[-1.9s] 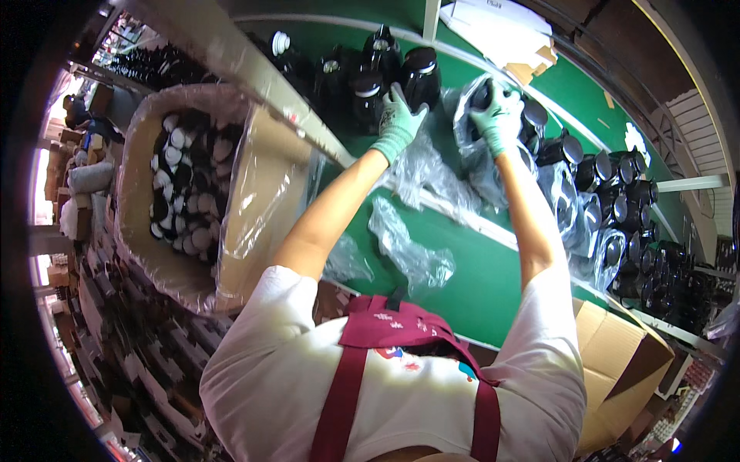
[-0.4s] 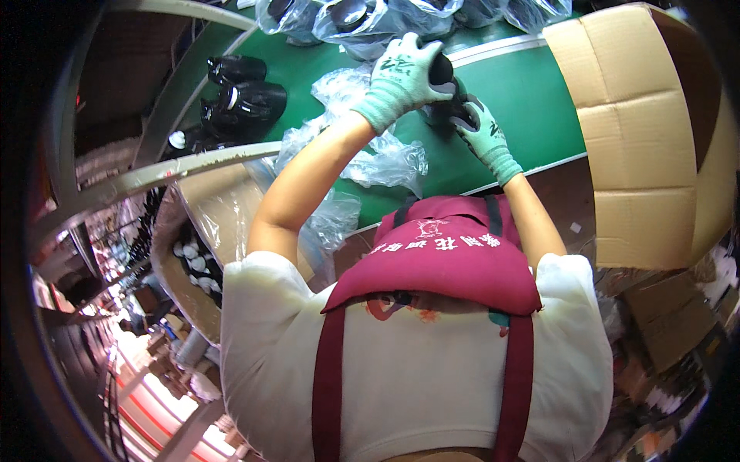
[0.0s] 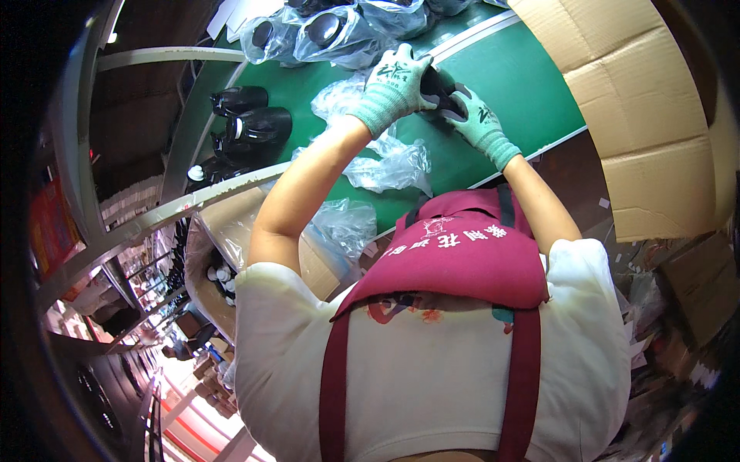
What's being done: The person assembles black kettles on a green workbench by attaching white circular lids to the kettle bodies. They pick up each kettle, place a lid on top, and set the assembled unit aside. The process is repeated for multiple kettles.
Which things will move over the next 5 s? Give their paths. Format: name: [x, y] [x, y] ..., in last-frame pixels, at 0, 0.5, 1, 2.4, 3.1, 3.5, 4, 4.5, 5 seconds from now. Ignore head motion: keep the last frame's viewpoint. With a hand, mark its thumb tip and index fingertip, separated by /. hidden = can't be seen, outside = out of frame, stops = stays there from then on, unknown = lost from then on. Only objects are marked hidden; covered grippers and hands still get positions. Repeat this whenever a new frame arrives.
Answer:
black kettle: [437, 92] [431, 90] [437, 107] [450, 74] [461, 77] [456, 130] [398, 108] [292, 65] [286, 63]
black kettle: [261, 128] [261, 128] [261, 128] [261, 128] [261, 128] [261, 128] [261, 128] [268, 115] [284, 107]
clear plastic bag: [391, 166] [391, 166] [391, 166] [396, 160] [434, 139] [399, 146] [392, 102] [295, 68] [289, 66]
left hand: [433, 102]/[428, 60] [417, 97]/[420, 42] [427, 96]/[446, 83] [400, 156]/[401, 149] [409, 127]/[414, 126] [401, 119]/[413, 119] [446, 187]/[441, 151] [286, 112]/[278, 130] [332, 129]/[319, 125]
right hand: [443, 115]/[450, 96] [441, 114]/[449, 94] [445, 115]/[445, 89] [439, 136]/[440, 117] [470, 70]/[460, 26] [496, 134]/[506, 123] [459, 117]/[461, 97] [290, 68]/[270, 58] [324, 136]/[319, 105]

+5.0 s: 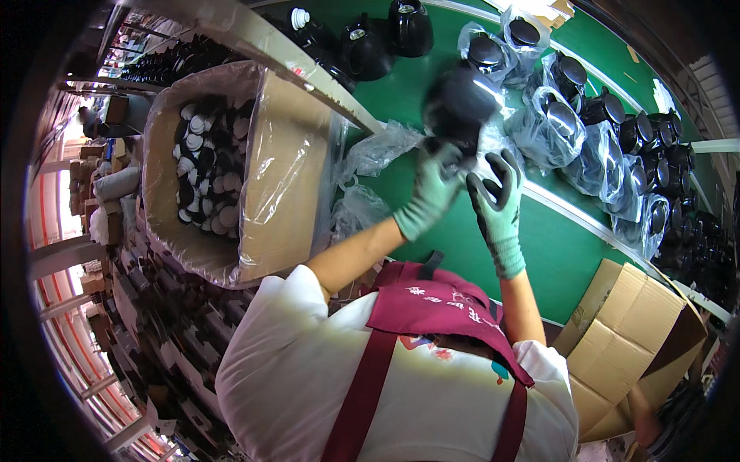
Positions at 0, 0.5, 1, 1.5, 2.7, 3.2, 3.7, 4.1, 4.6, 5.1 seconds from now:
black kettle: [459, 106] [524, 237] [530, 238] [528, 234] [526, 231] [521, 241] [520, 238] [516, 231] [508, 239] [560, 252]
left hand: [464, 170]/[460, 154] [505, 249]/[500, 230] [535, 249]/[562, 220] [523, 244]/[556, 229] [519, 246]/[558, 224] [560, 249]/[565, 225] [561, 265]/[569, 245] [554, 251]/[567, 230] [531, 260]/[553, 245] [486, 198]/[485, 166]
right hand: [468, 181]/[492, 157] [511, 262]/[527, 252] [513, 248]/[527, 240] [511, 246]/[526, 236] [510, 245]/[528, 237] [514, 249]/[535, 235] [527, 251]/[543, 236] [522, 251]/[540, 233] [525, 255]/[528, 234] [549, 276]/[568, 272]

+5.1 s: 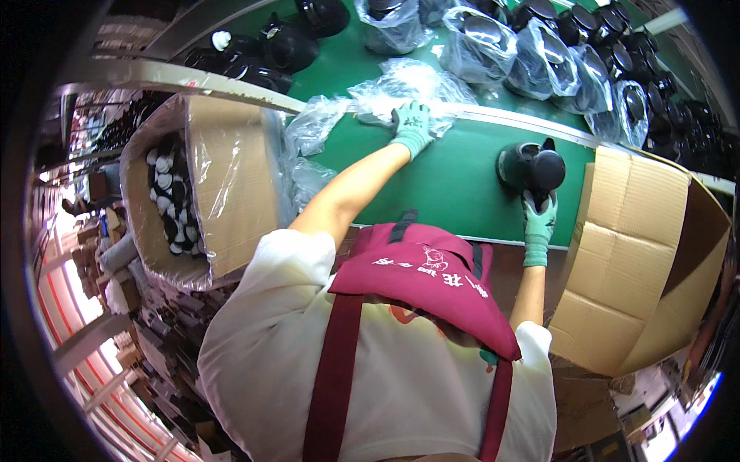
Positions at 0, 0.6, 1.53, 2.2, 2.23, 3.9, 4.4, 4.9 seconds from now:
black kettle: [532, 167] [530, 164] [530, 164] [455, 160] [451, 160] [422, 59] [449, 56] [449, 56]
black kettle: [324, 13] [324, 13] [324, 13] [324, 13] [324, 13] [324, 13] [314, 17] [359, 58]
clear plastic bag: [399, 98] [417, 138] [425, 157] [414, 135] [412, 134] [424, 64] [447, 63] [447, 63]
clear plastic bag: [437, 83] [437, 83] [437, 83] [437, 83] [437, 83] [439, 146] [465, 156] [465, 156]
left hand: [436, 138]/[425, 108] [413, 176]/[409, 151] [412, 154]/[405, 146] [420, 119]/[420, 121] [420, 119]/[417, 121] [410, 92]/[394, 74] [313, 19]/[311, 23] [357, 96]/[346, 85]
right hand: [526, 195]/[546, 185] [436, 158]/[441, 151] [477, 163]/[465, 160] [481, 195]/[496, 188] [472, 198]/[492, 188] [457, 176]/[452, 180] [471, 192]/[477, 188] [480, 170]/[493, 153]

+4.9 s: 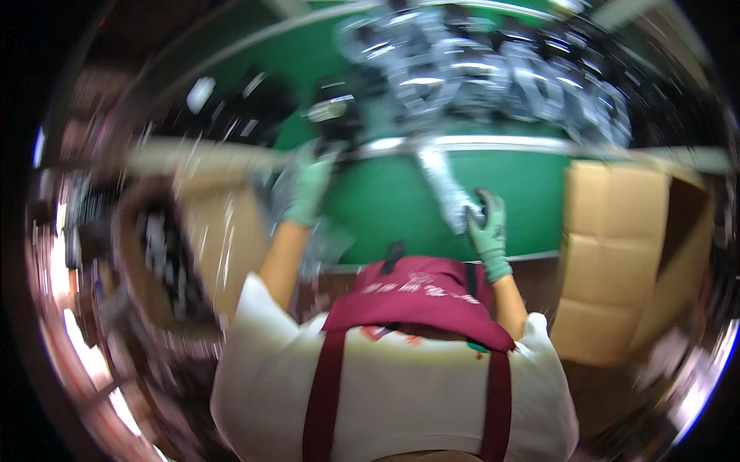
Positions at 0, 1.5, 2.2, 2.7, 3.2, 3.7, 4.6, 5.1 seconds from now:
black kettle: [335, 115] [406, 203] [413, 199] [414, 198] [410, 199] [414, 205] [400, 224] [504, 225]
round black and white lid: hidden [142, 254] [406, 189] [409, 189] [411, 190] [426, 198] [410, 214] [554, 231]
clear plastic bag: [445, 187] [445, 187] [445, 187] [445, 187] [445, 187] [445, 187] [445, 187] [434, 170]
left hand: [339, 154]/[326, 142] [149, 253]/[131, 254] [407, 192]/[408, 163] [412, 218]/[409, 168] [403, 215]/[423, 168] [430, 224]/[447, 182] [373, 237]/[408, 209] [453, 213]/[454, 197]
right hand: [469, 211]/[479, 192] [425, 212]/[443, 171] [407, 220]/[439, 184] [404, 219]/[435, 183] [405, 222]/[436, 185] [407, 220]/[435, 184] [420, 221]/[409, 190] [519, 257]/[532, 237]

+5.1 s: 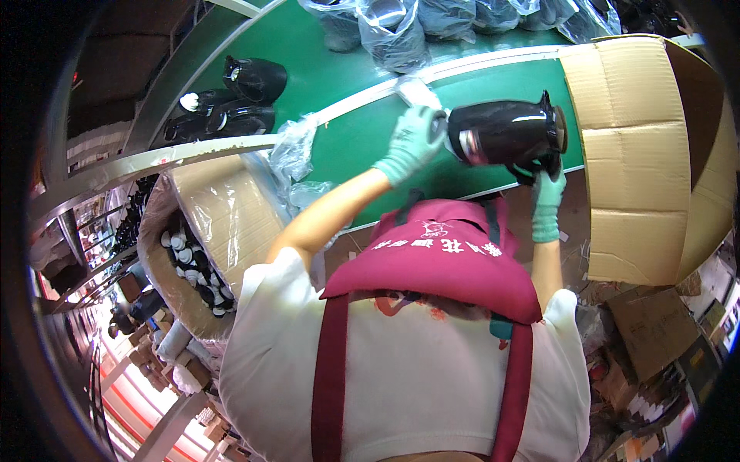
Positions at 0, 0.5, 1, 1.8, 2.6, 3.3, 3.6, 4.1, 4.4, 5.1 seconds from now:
black kettle: [504, 133] [504, 101] [504, 101] [434, 147] [443, 125] [417, 117] [325, 87] [359, 13] [359, 22] [359, 22]
black kettle: [256, 80] [256, 80] [256, 80] [256, 80] [256, 80] [256, 80] [256, 80] [256, 80] [261, 72] [408, 132]
round black and white lid: [560, 129] [517, 92] [517, 92] [481, 174] [445, 109] [413, 100] [317, 78] [350, 1] stops
clear plastic bag: [419, 97] [407, 124] [415, 151] [392, 153] [439, 131] [417, 123] [329, 87] [360, 17] [359, 27] [359, 27]
left hand: [444, 129]/[439, 112] [422, 150]/[407, 136] [397, 142]/[396, 139] [389, 124]/[389, 121] [390, 109]/[392, 112] [404, 148]/[390, 133] [339, 119]/[331, 114] [364, 43]/[342, 37] [269, 71]/[253, 65] [294, 171]/[273, 156]
right hand: [531, 165]/[540, 143] [496, 149]/[529, 135] [432, 159]/[431, 145] [478, 166]/[490, 152] [422, 123]/[455, 94] [452, 102]/[460, 97] [495, 99]/[496, 94] [466, 133]/[465, 128] [451, 134]/[451, 127] [442, 145]/[440, 132]

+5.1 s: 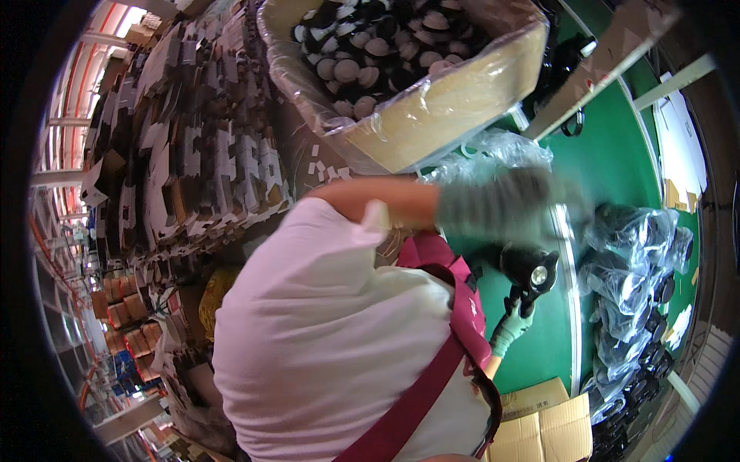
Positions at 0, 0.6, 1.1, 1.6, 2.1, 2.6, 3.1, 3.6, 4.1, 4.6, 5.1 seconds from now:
black kettle: [528, 267] [532, 290] [534, 286] [533, 283] [534, 297] [532, 290] [534, 290] [531, 289] [529, 288] [532, 301] [530, 298]
round black and white lid: hidden hidden hidden [568, 283] [547, 303] [543, 292] [547, 293] [544, 290] [540, 289] [547, 306] [545, 306]
left hand: [561, 244]/[575, 220] [405, 70]/[399, 63] [379, 24]/[379, 14] [558, 275]/[583, 274] [530, 298]/[558, 309] [521, 286]/[557, 297] [525, 291]/[563, 295] [524, 281]/[560, 301] [520, 278]/[554, 297] [535, 305]/[568, 308] [540, 305]/[559, 317]
right hand: [517, 298]/[526, 292] [517, 306]/[527, 309] [510, 300]/[525, 304] [511, 297]/[523, 300] [506, 293]/[521, 297] [505, 285]/[518, 288] [505, 284]/[521, 286] [507, 284]/[521, 287] [505, 281]/[520, 285] [508, 297]/[526, 300] [508, 296]/[525, 298]

